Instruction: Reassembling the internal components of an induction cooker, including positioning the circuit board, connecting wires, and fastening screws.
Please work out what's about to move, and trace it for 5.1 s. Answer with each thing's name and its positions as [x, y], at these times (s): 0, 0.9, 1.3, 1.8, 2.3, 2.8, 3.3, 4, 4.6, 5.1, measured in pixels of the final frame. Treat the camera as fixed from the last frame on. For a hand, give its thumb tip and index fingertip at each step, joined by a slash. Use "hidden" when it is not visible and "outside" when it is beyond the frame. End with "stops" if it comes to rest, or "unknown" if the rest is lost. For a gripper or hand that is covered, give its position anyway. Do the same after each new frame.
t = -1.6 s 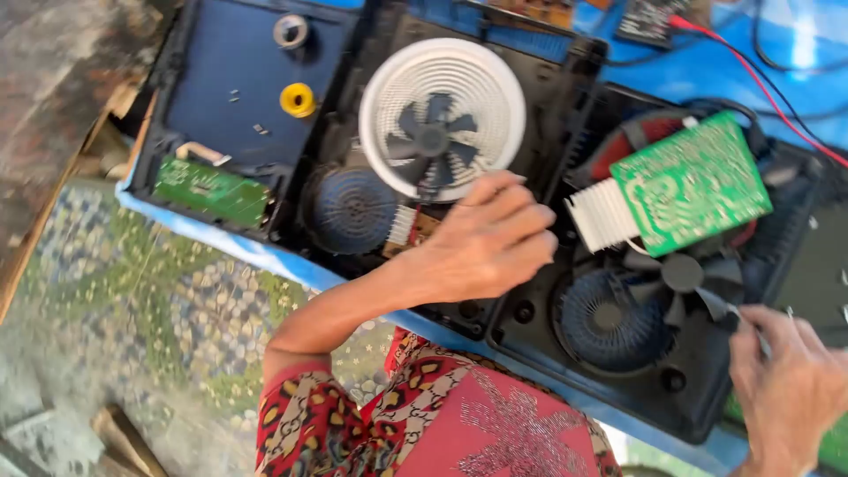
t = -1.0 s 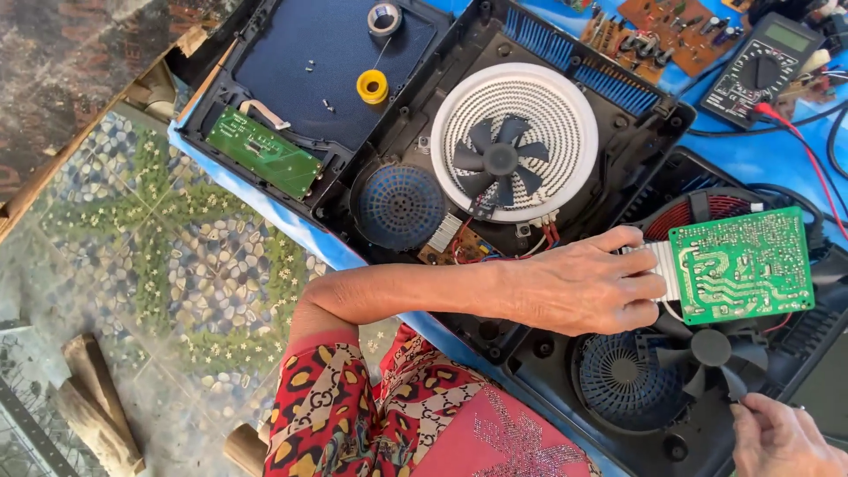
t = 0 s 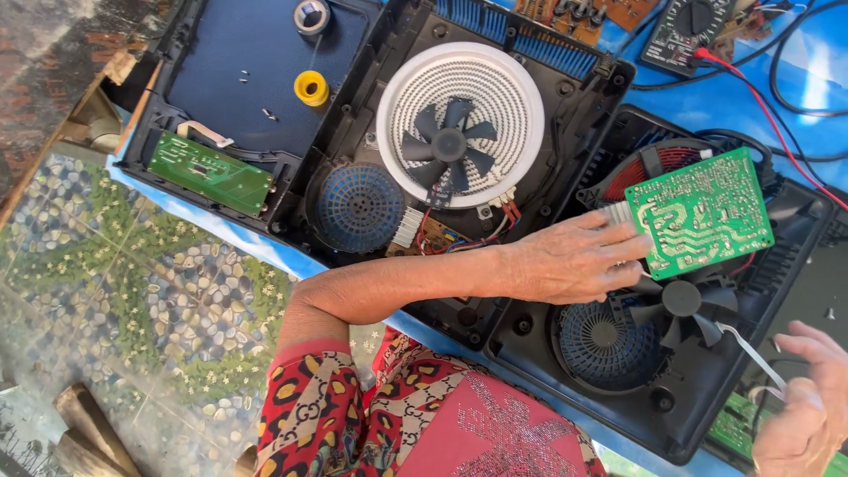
green and beige circuit board with heatsink: [689, 216] [718, 221] [703, 219] [713, 216] [733, 236] [735, 283] [706, 292] [733, 269] [735, 252] [724, 238]
white ribbon cable: [755, 355] [830, 358] stops
left hand: [609, 298]/[634, 266] [598, 259]/[630, 206] [591, 283]/[639, 202] [597, 266]/[653, 210] [597, 281]/[684, 211] [592, 271]/[688, 283] [597, 315]/[659, 280] [658, 290]/[641, 272] [668, 263]/[665, 260] [673, 244]/[681, 228]
right hand: [799, 390]/[779, 346] [816, 295]/[827, 275] [753, 236]/[770, 208] [777, 231]/[781, 204] [804, 258]/[813, 227] [778, 283]/[802, 274] [781, 292]/[796, 292] [798, 273]/[806, 261] [760, 285]/[780, 262] [690, 275]/[714, 265]

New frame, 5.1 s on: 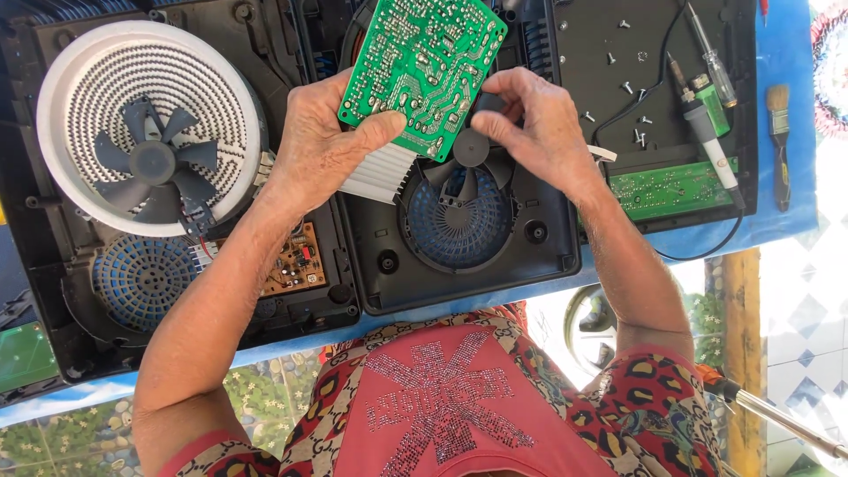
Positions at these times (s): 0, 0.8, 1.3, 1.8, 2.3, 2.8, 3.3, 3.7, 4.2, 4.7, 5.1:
green and beige circuit board with heatsink: [417, 82] [410, 83] [413, 97] [422, 109] [429, 111] [452, 93] [447, 93] [445, 92] [440, 99] stops
black cooling fan with bracket: [470, 147] [508, 191] [473, 209] [473, 211] [467, 211] [478, 206] [477, 191] [477, 191] [462, 197] [470, 207] [473, 225]
left hand: [402, 115]/[407, 91] [395, 114]/[395, 106] [397, 124]/[397, 116] [411, 134]/[415, 119] [415, 132]/[409, 131] [440, 109]/[411, 111] [435, 109]/[391, 122] [425, 117]/[388, 123] [421, 120]/[374, 125] stops
right hand: [473, 118]/[488, 93] [556, 154]/[561, 163] [524, 200]/[518, 185] [520, 198]/[510, 191] [512, 226]/[513, 218] [510, 250]/[511, 242] [524, 243]/[530, 218] [509, 205]/[499, 177] [468, 187]/[453, 183] [485, 225]/[470, 188] [479, 239]/[468, 205]

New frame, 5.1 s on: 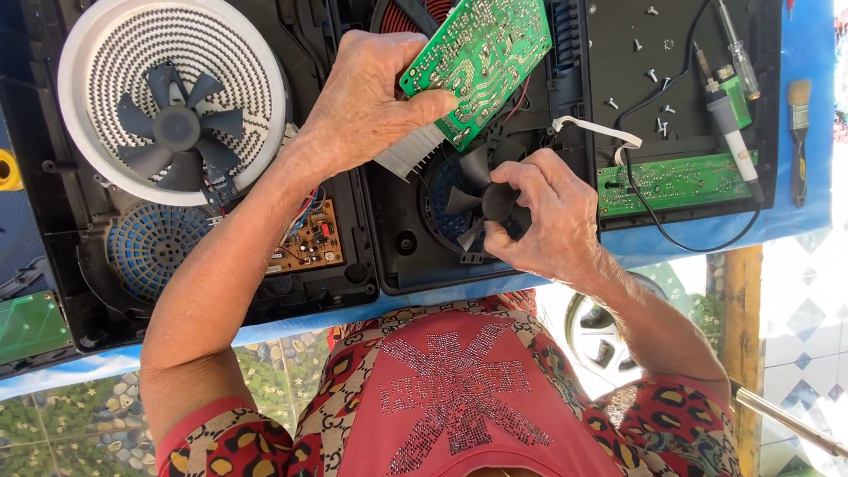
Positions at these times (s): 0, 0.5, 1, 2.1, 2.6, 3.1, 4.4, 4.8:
green and beige circuit board with heatsink: [472, 69] [474, 71] [474, 74] [467, 77] [480, 75] [507, 88] [522, 93] [522, 104]
black cooling fan with bracket: [498, 201] [490, 168] [485, 176] [471, 200] [468, 199] [464, 205] [480, 195] [479, 195]
left hand: [449, 95]/[403, 97] [456, 106]/[426, 114] [460, 108]/[415, 116] [450, 99]/[410, 108] [468, 96]/[415, 99] [473, 118]/[438, 113] [485, 128]/[455, 119] [478, 146]/[458, 129]
right hand: [503, 217]/[496, 179] [503, 191]/[492, 164] [495, 240]/[484, 206] [485, 190]/[456, 180] [492, 181]/[469, 170] [471, 194]/[464, 178] [545, 178]/[553, 170] [546, 176]/[545, 180]

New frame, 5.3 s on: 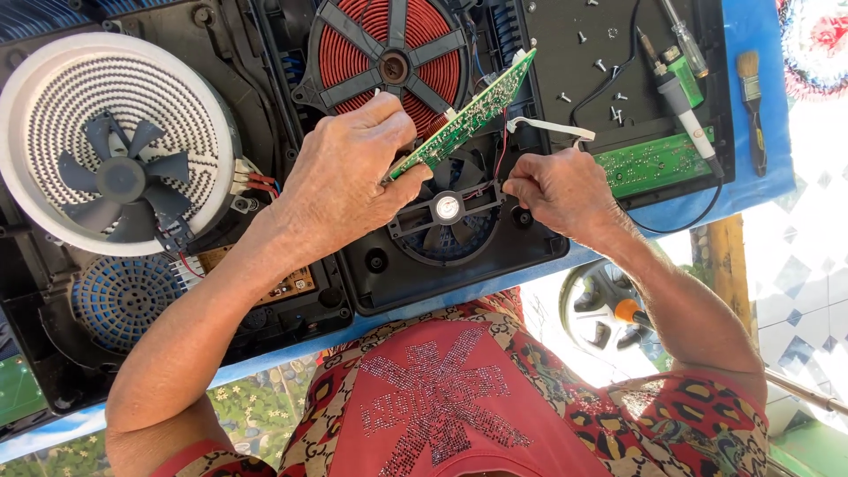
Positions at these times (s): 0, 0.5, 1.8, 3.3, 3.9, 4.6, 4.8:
green and beige circuit board with heatsink: [461, 122] [467, 130] [472, 127] [471, 110] [463, 131] [474, 159] [475, 160]
black cooling fan with bracket: [447, 208] [448, 209] [446, 217] [429, 218] [447, 244] stops
left hand: [428, 170]/[411, 150] [434, 174]/[422, 147] [436, 170]/[428, 139] [433, 145]/[408, 142] [415, 169]/[403, 142] [446, 182]/[446, 164] [448, 189]/[446, 170]
right hand: [507, 183]/[516, 185] [511, 186]/[518, 197] [435, 205]/[428, 189] [427, 237]/[422, 196] [517, 147]/[521, 114] [543, 142]/[539, 148] [570, 128]/[554, 145]

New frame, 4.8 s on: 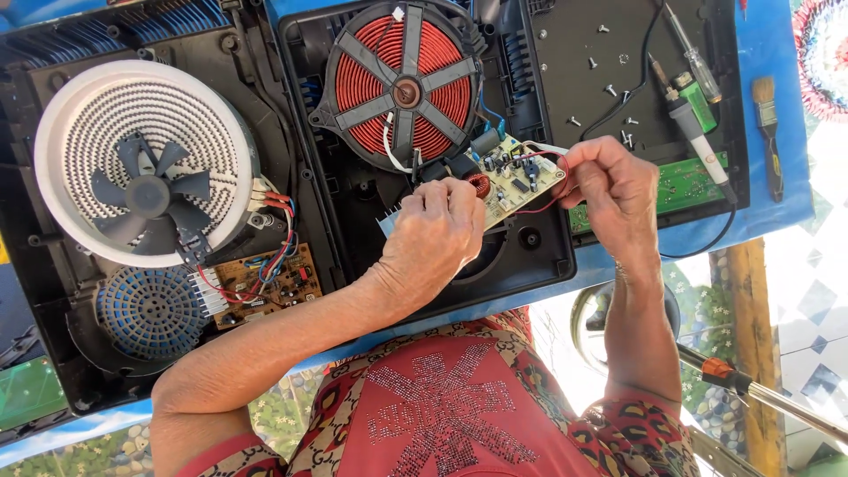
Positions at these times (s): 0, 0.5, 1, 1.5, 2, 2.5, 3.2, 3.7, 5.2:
green and beige circuit board with heatsink: [485, 183] [475, 196] [471, 209] [456, 211] [455, 212] [451, 210] [453, 213] [443, 213] [428, 110]
copper induction coil in black frame: [407, 91] [407, 91] [407, 91] [407, 91] [406, 93] [408, 92] [417, 95] [501, 17] [527, 5]
left hand: [459, 210]/[456, 193] [459, 226]/[454, 209] [470, 246]/[457, 211] [423, 182]/[391, 147] [349, 66]/[325, 14] [334, 53]/[326, 66] [370, 55]/[331, 56] [465, 41]/outside outside/[502, 8]
right hand: [579, 155]/[564, 171] [486, 184]/[469, 169] [480, 211]/[466, 191] [478, 219]/[462, 190] [473, 217]/[461, 196] [472, 217]/[462, 198] [467, 213]/[464, 197] [471, 213]/[454, 191] [483, 130]/[474, 120]

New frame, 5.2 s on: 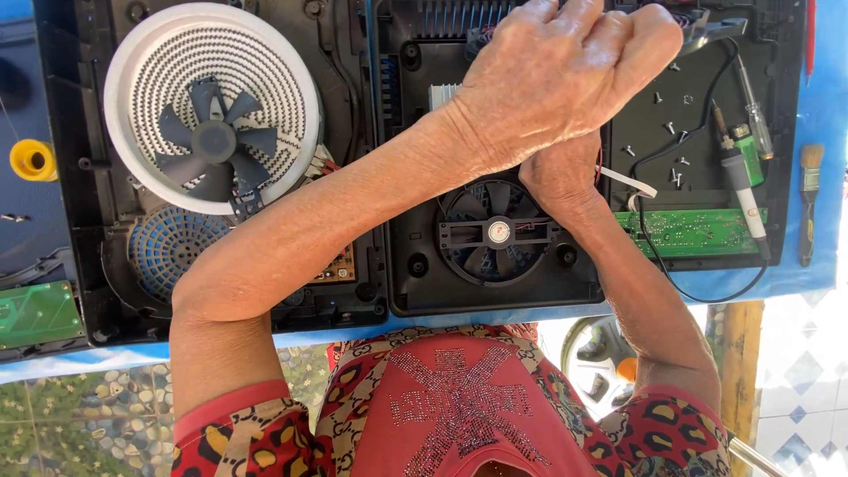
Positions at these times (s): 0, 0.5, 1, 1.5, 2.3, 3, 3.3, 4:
green and beige circuit board with heatsink: [497, 113] [496, 128] [494, 142] [507, 138] [521, 113] [510, 115] stops
copper induction coil in black frame: [649, 29] [622, 39] [603, 37] [596, 52] [563, 31] [605, 21] [603, 23] [592, 25]
left hand: [659, 19]/[636, 27] [612, 33]/[602, 37] [572, 12]/[569, 22] [573, 38]/[582, 30] [551, 69]/outside [407, 113]/[421, 111] [401, 106]/[425, 112] [422, 92]/[438, 102]
right hand: [542, 143]/[536, 132] [533, 134]/[527, 119] [509, 120]/[515, 79] [524, 131]/[511, 100] [586, 11]/[615, 9] [649, 26]/[691, 48] [644, 42]/[686, 39] [630, 32]/[671, 46]

